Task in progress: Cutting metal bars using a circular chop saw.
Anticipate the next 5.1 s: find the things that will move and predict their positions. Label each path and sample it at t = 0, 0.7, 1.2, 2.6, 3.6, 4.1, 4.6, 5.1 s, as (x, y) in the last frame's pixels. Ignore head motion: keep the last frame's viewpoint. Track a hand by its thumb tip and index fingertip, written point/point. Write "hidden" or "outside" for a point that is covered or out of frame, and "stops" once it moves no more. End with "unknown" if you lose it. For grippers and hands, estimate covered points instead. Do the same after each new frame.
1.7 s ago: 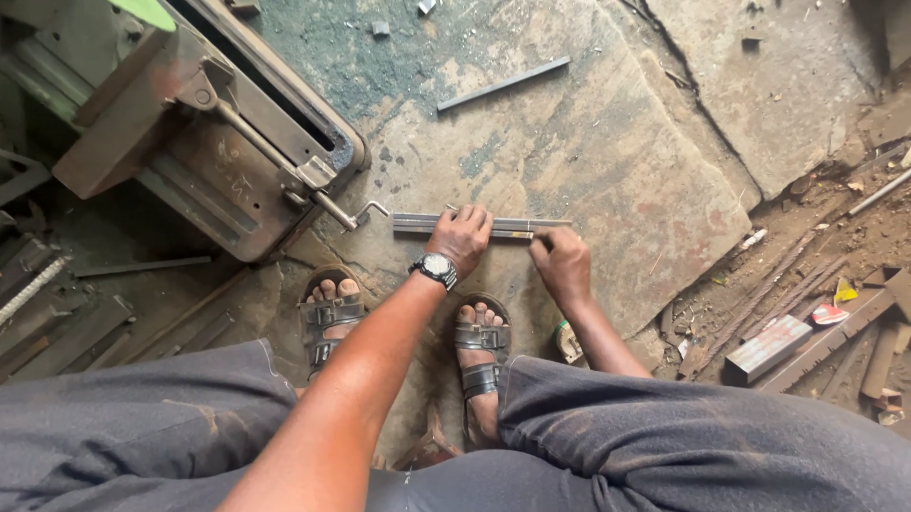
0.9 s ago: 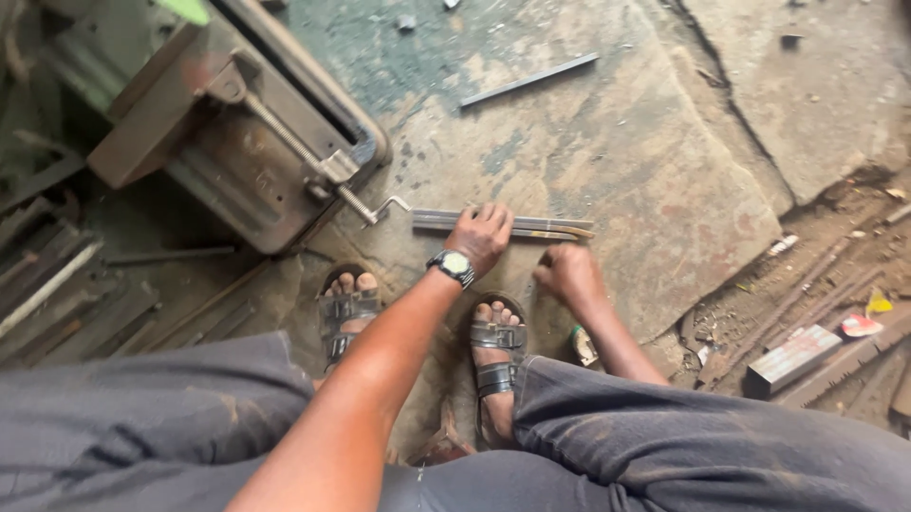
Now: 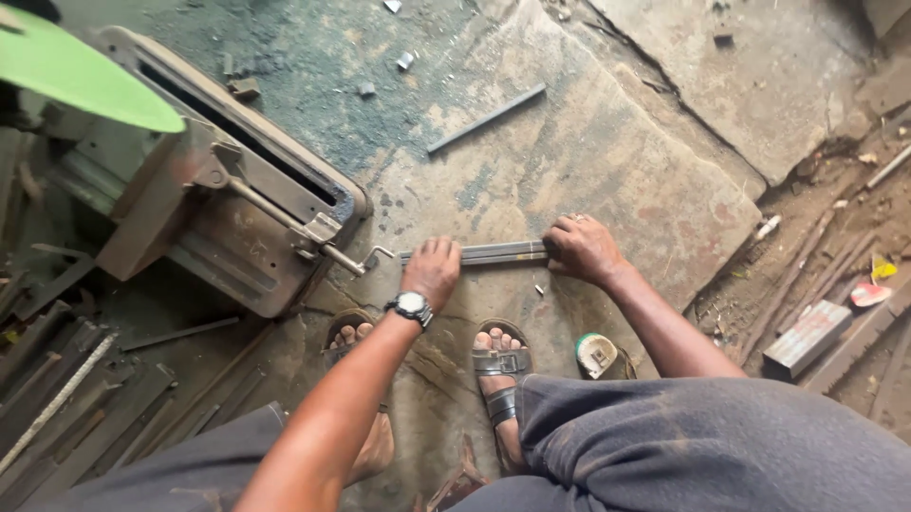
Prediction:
bundle of square metal bars: (487, 255) (373, 262) (128, 203) (233, 170) (245, 160) (252, 164) (235, 146) (227, 141)
red chop saw with green blade: (114, 128) (114, 128) (114, 128) (114, 128) outside outside hidden outside
left hand: (450, 262)/(453, 250) (319, 284)/(299, 267) outside (238, 203)/(186, 184) (229, 197)/(200, 195) (231, 188)/(200, 180) (228, 184)/(201, 177) (222, 179)/(194, 173)
right hand: (553, 262)/(551, 243) (479, 251)/(463, 245) (403, 204)/(327, 130) (295, 109)/(246, 26) unknown

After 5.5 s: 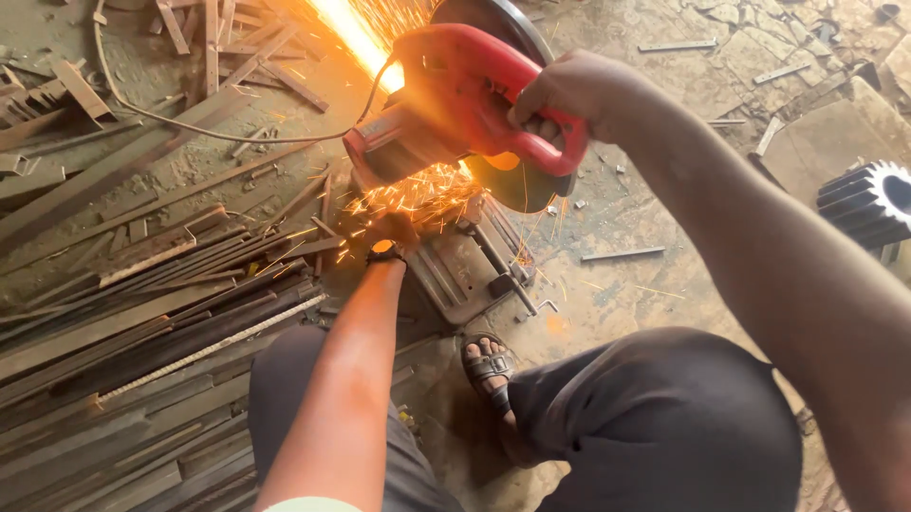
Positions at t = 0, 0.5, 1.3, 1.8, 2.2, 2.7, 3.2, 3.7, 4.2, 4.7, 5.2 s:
bundle of square metal bars: (431, 210) hidden hidden hidden hidden (417, 204) stops
red chop saw with green blade: (461, 114) (451, 103) (446, 100) (438, 104) (447, 101) (444, 103) (431, 114) (432, 118) (437, 117) (437, 120) (440, 125)
left hand: (412, 225)/(398, 218) (407, 219)/(388, 213) (395, 214)/(373, 210) (398, 214)/(382, 210) (380, 206)/(362, 202) (381, 236)/(363, 233) (391, 218)/(374, 216) stops
right hand: (520, 113)/(523, 115) (484, 109)/(494, 114) (475, 110)/(484, 119) (466, 115)/(475, 123) (482, 118)/(491, 123) (480, 116)/(488, 120) (468, 123)/(478, 128) (466, 130)/(475, 133) (473, 134)/(482, 140) (475, 137)/(483, 143) (480, 148)/(492, 154)

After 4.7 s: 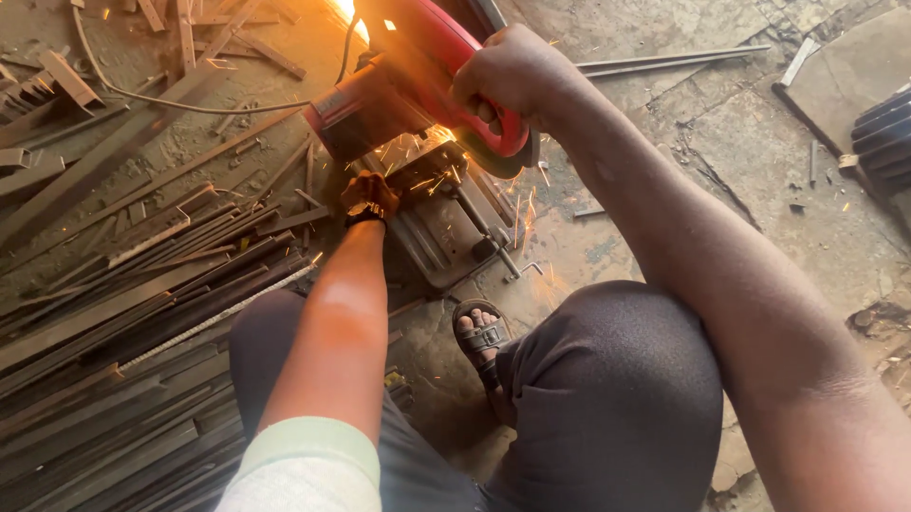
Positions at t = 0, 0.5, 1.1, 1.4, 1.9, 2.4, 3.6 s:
bundle of square metal bars: (419, 171) (419, 175) (414, 180) (415, 181) (416, 184) (413, 174) (521, 216)
red chop saw with green blade: (424, 80) (427, 86) (428, 102) (432, 98) (424, 62) (404, 3) (404, 3)
left hand: (399, 189)/(378, 185) (395, 189)/(380, 187) (398, 193)/(382, 190) (401, 193)/(382, 191) (396, 197)/(378, 193) (403, 199)/(379, 198) (494, 240)/(517, 263)
right hand: (465, 97)/(475, 103) (472, 108)/(485, 115) (484, 144)/(491, 143) (481, 144)/(477, 118) (448, 28)/(437, 33) outside (526, 184)/(516, 194)

